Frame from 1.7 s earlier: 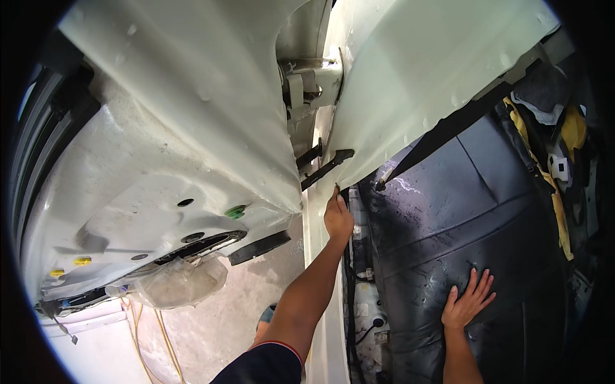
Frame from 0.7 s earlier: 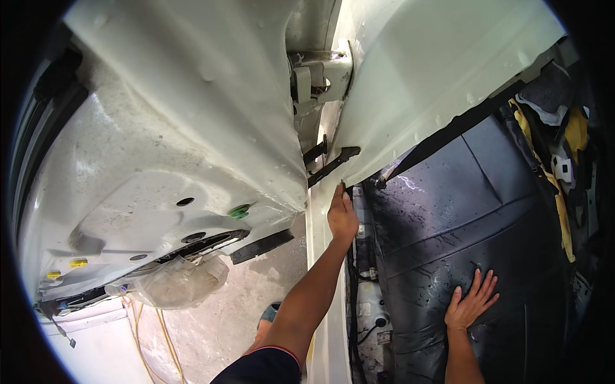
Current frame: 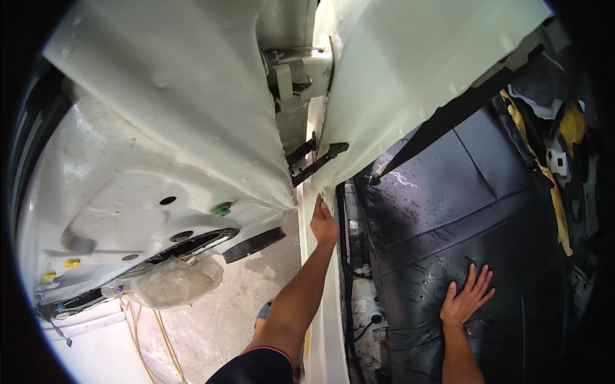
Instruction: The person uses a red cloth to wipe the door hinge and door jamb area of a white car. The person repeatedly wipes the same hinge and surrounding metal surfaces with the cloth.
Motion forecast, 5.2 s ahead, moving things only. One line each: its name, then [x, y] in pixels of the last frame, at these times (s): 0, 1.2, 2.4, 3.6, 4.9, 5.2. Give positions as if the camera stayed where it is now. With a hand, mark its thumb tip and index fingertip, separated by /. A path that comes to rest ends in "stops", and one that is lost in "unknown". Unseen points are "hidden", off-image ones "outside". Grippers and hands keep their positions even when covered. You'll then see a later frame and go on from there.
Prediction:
red cloth: hidden hidden hidden hidden [331, 132] [318, 124]
left hand: [324, 201]/[318, 192] [323, 244]/[322, 230] [153, 296]/[161, 304] [147, 337]/[147, 337] [143, 300]/[152, 298] [148, 271]/[158, 268]

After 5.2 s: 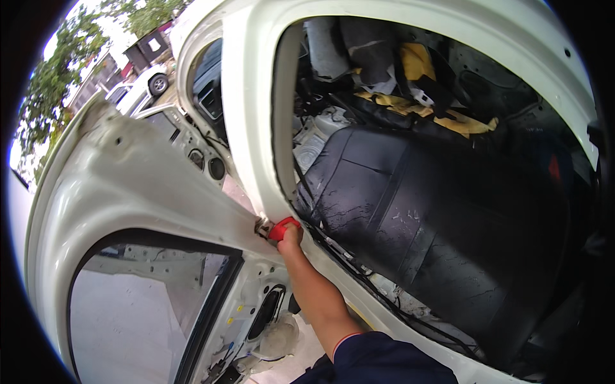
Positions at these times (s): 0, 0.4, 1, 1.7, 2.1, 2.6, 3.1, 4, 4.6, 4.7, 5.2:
red cloth: [283, 228] [281, 230] [310, 258] [304, 248] [302, 251] [278, 226] [356, 308] outside [401, 380] [372, 342] [289, 227]
dark gray sandpaper piece: hidden hidden hidden hidden hidden hidden [281, 347] [307, 362] [280, 372] [276, 377] hidden
left hand: [256, 352]/[260, 351] [253, 353]/[257, 353] [252, 356]/[255, 356] [247, 363]/[251, 365] [250, 364]/[253, 365] [251, 366]/[255, 366] [274, 349]/[277, 344] [296, 358]/[305, 356] [269, 370]/[278, 366] [269, 380]/[273, 373] [245, 377]/[253, 374]
right hand: [285, 224]/[289, 220] [283, 226]/[292, 219] [314, 256]/[312, 254] [304, 242]/[305, 242] [301, 245]/[303, 239] [282, 222]/[285, 216] [376, 314]/[358, 297] outside outside/[405, 375] [377, 349]/[373, 336] [286, 219]/[287, 216]

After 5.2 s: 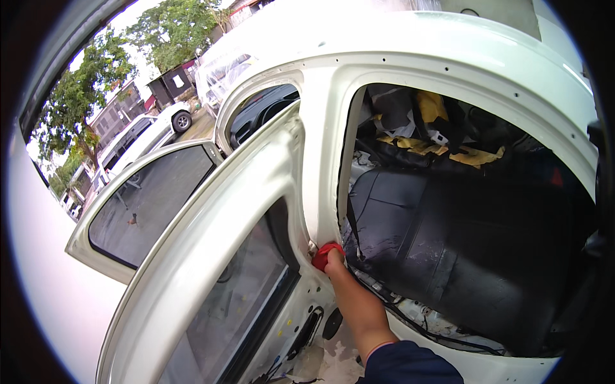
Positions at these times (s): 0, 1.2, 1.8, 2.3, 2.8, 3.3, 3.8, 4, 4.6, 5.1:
red cloth: [326, 254] [350, 294] [329, 362] [361, 349] [420, 276] [452, 232] stops
dark gray sandpaper piece: hidden [317, 375] hidden hidden [362, 329] [376, 318] [367, 296] [331, 261] [315, 249] [322, 256]
left hand: outside [304, 373]/[312, 368] [324, 344]/[339, 338] [345, 334]/[355, 329] [353, 326]/[361, 323] [374, 319]/[374, 319] [344, 332]/[343, 328] [303, 354]/[302, 348] [265, 353]/[268, 345] [264, 355]/[266, 343]
right hand: [325, 246]/[324, 244] [348, 288]/[344, 281] [319, 359]/[324, 350] [351, 345]/[352, 335] [422, 272]/[419, 266] [435, 269]/[442, 246] [373, 289]/[368, 290] [332, 262]/[329, 263] [306, 257]/[321, 242] [308, 257]/[319, 248]

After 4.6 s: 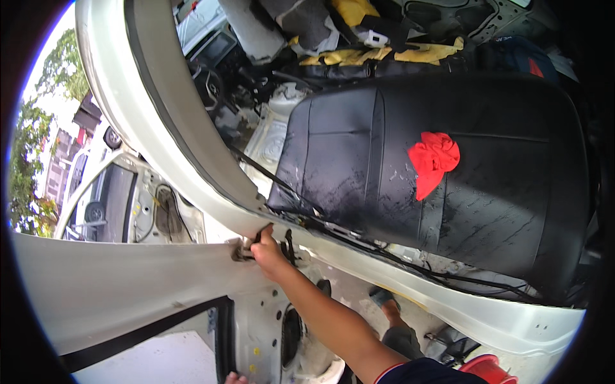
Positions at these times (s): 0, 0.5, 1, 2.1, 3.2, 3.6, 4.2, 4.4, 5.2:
dark gray sandpaper piece: [261, 233] [274, 236] [268, 235] [284, 240] [272, 243] [304, 245] [297, 255] [298, 256] [263, 231]
right hand: [254, 248]/[266, 220] [257, 247]/[268, 226] [258, 242]/[274, 227] [288, 246]/[285, 237] [277, 241]/[280, 230] [315, 247]/[316, 247] [309, 246]/[306, 243] [305, 251]/[308, 247] [251, 236]/[262, 226]

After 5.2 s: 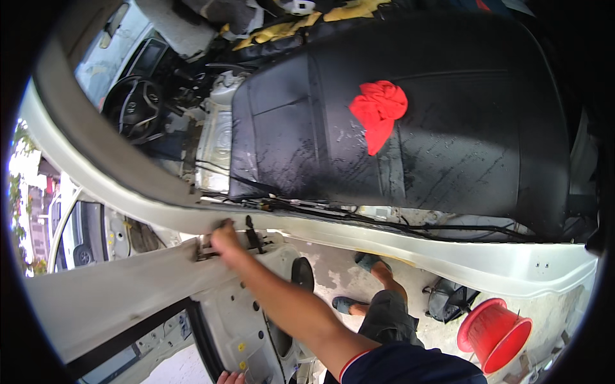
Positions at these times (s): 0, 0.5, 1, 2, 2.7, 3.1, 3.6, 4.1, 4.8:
right hand: [213, 233]/[223, 220] [214, 232]/[221, 221] [219, 228]/[227, 215] [217, 221]/[221, 222] [221, 217]/[226, 221] [221, 216]/[224, 220] [223, 215]/[224, 220] [217, 221]/[218, 224] [220, 212]/[231, 210]

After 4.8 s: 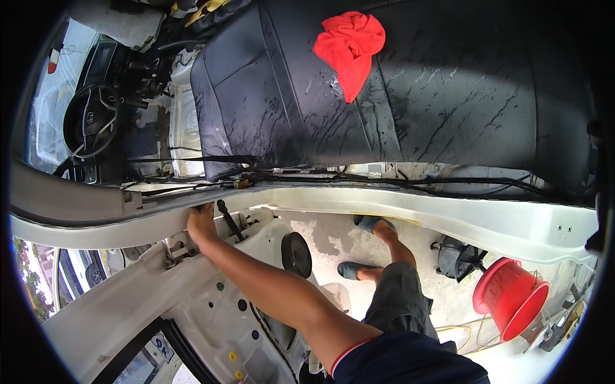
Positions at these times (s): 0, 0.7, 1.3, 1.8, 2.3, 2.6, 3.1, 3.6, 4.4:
dark gray sandpaper piece: [201, 207] [206, 211] [184, 217] [197, 214] [203, 207] [201, 206] [204, 206] [199, 207] [206, 207]
right hand: [191, 202]/[206, 196] [190, 210]/[188, 214] [182, 210]/[191, 210] [195, 209]/[201, 212] [191, 205]/[207, 197] [192, 213]/[204, 200] [192, 216]/[207, 199] [196, 211]/[208, 196] [200, 217]/[218, 200]

